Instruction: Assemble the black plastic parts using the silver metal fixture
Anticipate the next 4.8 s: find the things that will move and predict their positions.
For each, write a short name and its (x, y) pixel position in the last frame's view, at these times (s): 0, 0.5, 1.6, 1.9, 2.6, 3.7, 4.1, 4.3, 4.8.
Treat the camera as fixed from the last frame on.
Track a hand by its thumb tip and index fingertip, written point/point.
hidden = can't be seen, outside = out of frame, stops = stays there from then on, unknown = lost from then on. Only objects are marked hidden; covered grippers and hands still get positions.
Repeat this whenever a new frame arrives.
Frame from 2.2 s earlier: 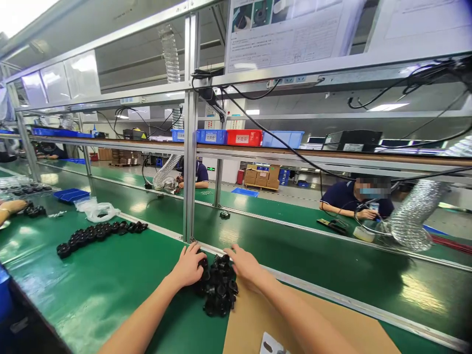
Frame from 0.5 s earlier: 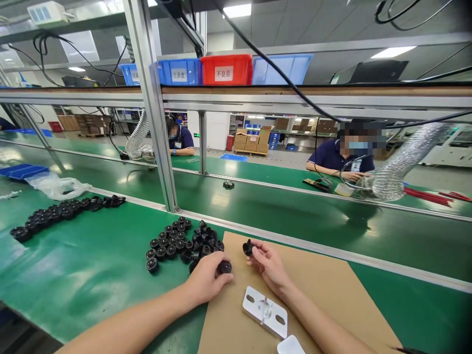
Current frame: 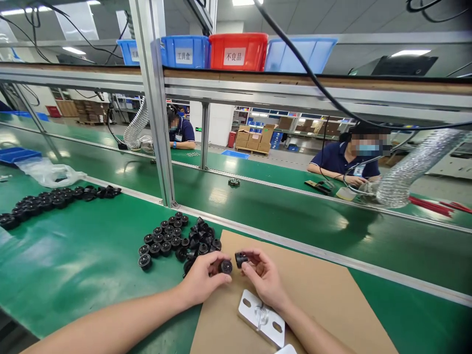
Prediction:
black round plastic cap: (225, 266) (225, 265) (225, 266) (226, 267) (227, 267) (225, 264) (228, 259) (234, 258) (238, 260)
left hand: (230, 279)/(233, 263) (230, 277)/(235, 259) (230, 278)/(237, 259) (230, 278)/(237, 262) (230, 282)/(238, 263) (225, 273)/(232, 254) (223, 271)/(230, 251) (224, 267)/(229, 243) (163, 212)/(168, 209)
right hand: (244, 264)/(242, 253) (242, 271)/(238, 261) (239, 277)/(232, 265) (240, 278)/(232, 260) (236, 273)/(234, 270) (232, 261)/(230, 262) (235, 258)/(234, 258) (238, 257)/(239, 255) (234, 246)/(232, 242)

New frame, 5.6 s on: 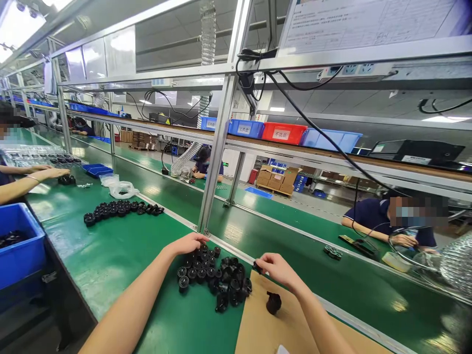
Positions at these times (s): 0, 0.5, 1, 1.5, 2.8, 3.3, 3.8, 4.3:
black round plastic cap: hidden (187, 245) (235, 261) (252, 286) (248, 285) (247, 283) (247, 281) (245, 279)
black plastic housing with stem: (258, 266) (282, 289) (290, 293) (279, 278) (259, 286) (258, 283) stops
left hand: (199, 248)/(209, 243) (191, 255)/(196, 250) (244, 266)/(238, 257) (256, 298)/(255, 281) (253, 293)/(257, 278) (252, 291)/(256, 278) (251, 289)/(255, 273) (249, 287)/(254, 271)
right hand: (255, 260)/(260, 269) (279, 281)/(286, 291) (305, 307)/(284, 282) (290, 287)/(276, 273) (264, 291)/(255, 281) (262, 291)/(254, 281) (260, 287)/(255, 281) (264, 285)/(252, 278)

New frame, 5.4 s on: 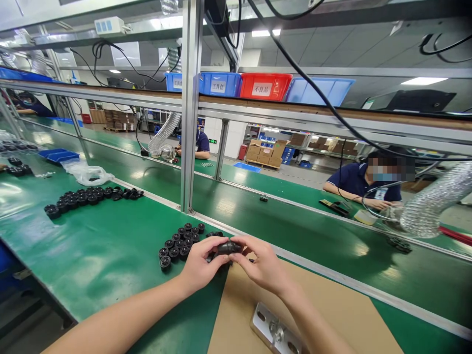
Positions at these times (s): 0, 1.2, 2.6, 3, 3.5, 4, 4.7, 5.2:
black round plastic cap: (225, 249) (224, 252) (244, 255) hidden hidden hidden hidden hidden
black plastic housing with stem: (235, 247) (234, 252) (248, 252) hidden hidden hidden hidden hidden
black round plastic cap: hidden hidden hidden hidden hidden (207, 231) (222, 243) (224, 242)
black plastic housing with stem: hidden hidden hidden hidden hidden (232, 258) (236, 241) (235, 242)
left hand: (228, 255)/(230, 243) (228, 259)/(231, 245) (215, 242)/(220, 226) (196, 231)/(203, 225) (199, 236)/(205, 226) (209, 235)/(207, 230) (224, 250)/(227, 235) (225, 250)/(229, 234)
right hand: (234, 255)/(228, 243) (237, 261)/(230, 249) (242, 256)/(243, 259) (244, 261)/(237, 250) (240, 261)/(231, 258) (240, 262)/(233, 259) (240, 248)/(234, 238) (235, 249)/(231, 238)

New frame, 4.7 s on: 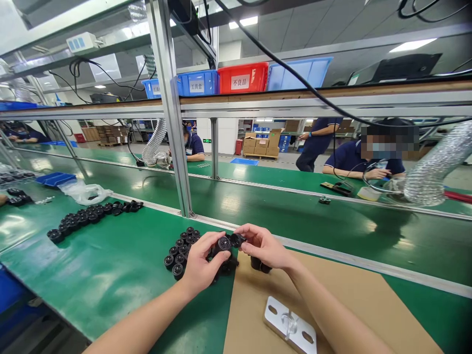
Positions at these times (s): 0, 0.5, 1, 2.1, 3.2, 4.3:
right hand: (241, 246)/(235, 236) (237, 248)/(231, 237) (236, 249)/(230, 239) (235, 251)/(226, 243) (234, 252)/(228, 239) (233, 235)/(232, 248)

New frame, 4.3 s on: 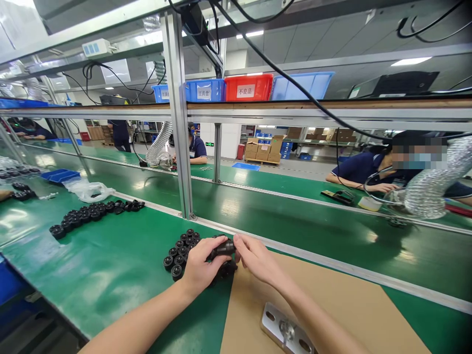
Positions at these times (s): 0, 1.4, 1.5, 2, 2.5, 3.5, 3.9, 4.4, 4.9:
black round plastic cap: hidden hidden hidden (196, 241) (199, 237) (226, 248) (228, 247) (227, 246) (225, 250)
black plastic housing with stem: hidden hidden hidden (233, 255) (238, 246) (239, 245) (237, 246) (235, 245) (233, 250)
left hand: (226, 253)/(227, 238) (193, 240)/(198, 240) (195, 240)/(199, 236) (196, 243)/(200, 239) (206, 238)/(203, 237) (228, 252)/(228, 239) (229, 254)/(229, 242) (227, 254)/(228, 241) (227, 256)/(227, 238)
right hand: (234, 238)/(232, 251) (243, 260)/(239, 254) (236, 267)/(236, 263) (233, 266)/(230, 252) (237, 258)/(234, 244) (238, 259)/(234, 241) (236, 254)/(232, 244) (235, 247)/(230, 243) (242, 253)/(226, 243)

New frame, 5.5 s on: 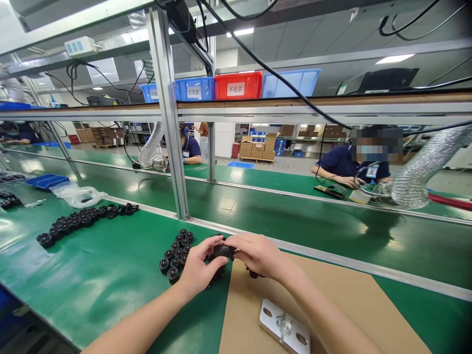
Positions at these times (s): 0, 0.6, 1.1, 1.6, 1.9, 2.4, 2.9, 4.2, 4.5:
black plastic housing with stem: (230, 252) (230, 252) (227, 248) (229, 247) (229, 251) (229, 249) (228, 244) (245, 258) hidden
left hand: (224, 258)/(223, 239) (224, 257)/(225, 243) (222, 255)/(224, 239) (223, 256)/(225, 239) (224, 262)/(227, 240) (226, 258)/(225, 237) (220, 250)/(223, 240) (186, 227)/(191, 226) (188, 236)/(192, 228)
right hand: (235, 252)/(222, 245) (232, 253)/(225, 246) (233, 255)/(228, 250) (231, 256)/(227, 244) (229, 254)/(236, 259) (233, 256)/(223, 250) (228, 247)/(227, 244) (246, 259)/(248, 262) (238, 260)/(228, 253)

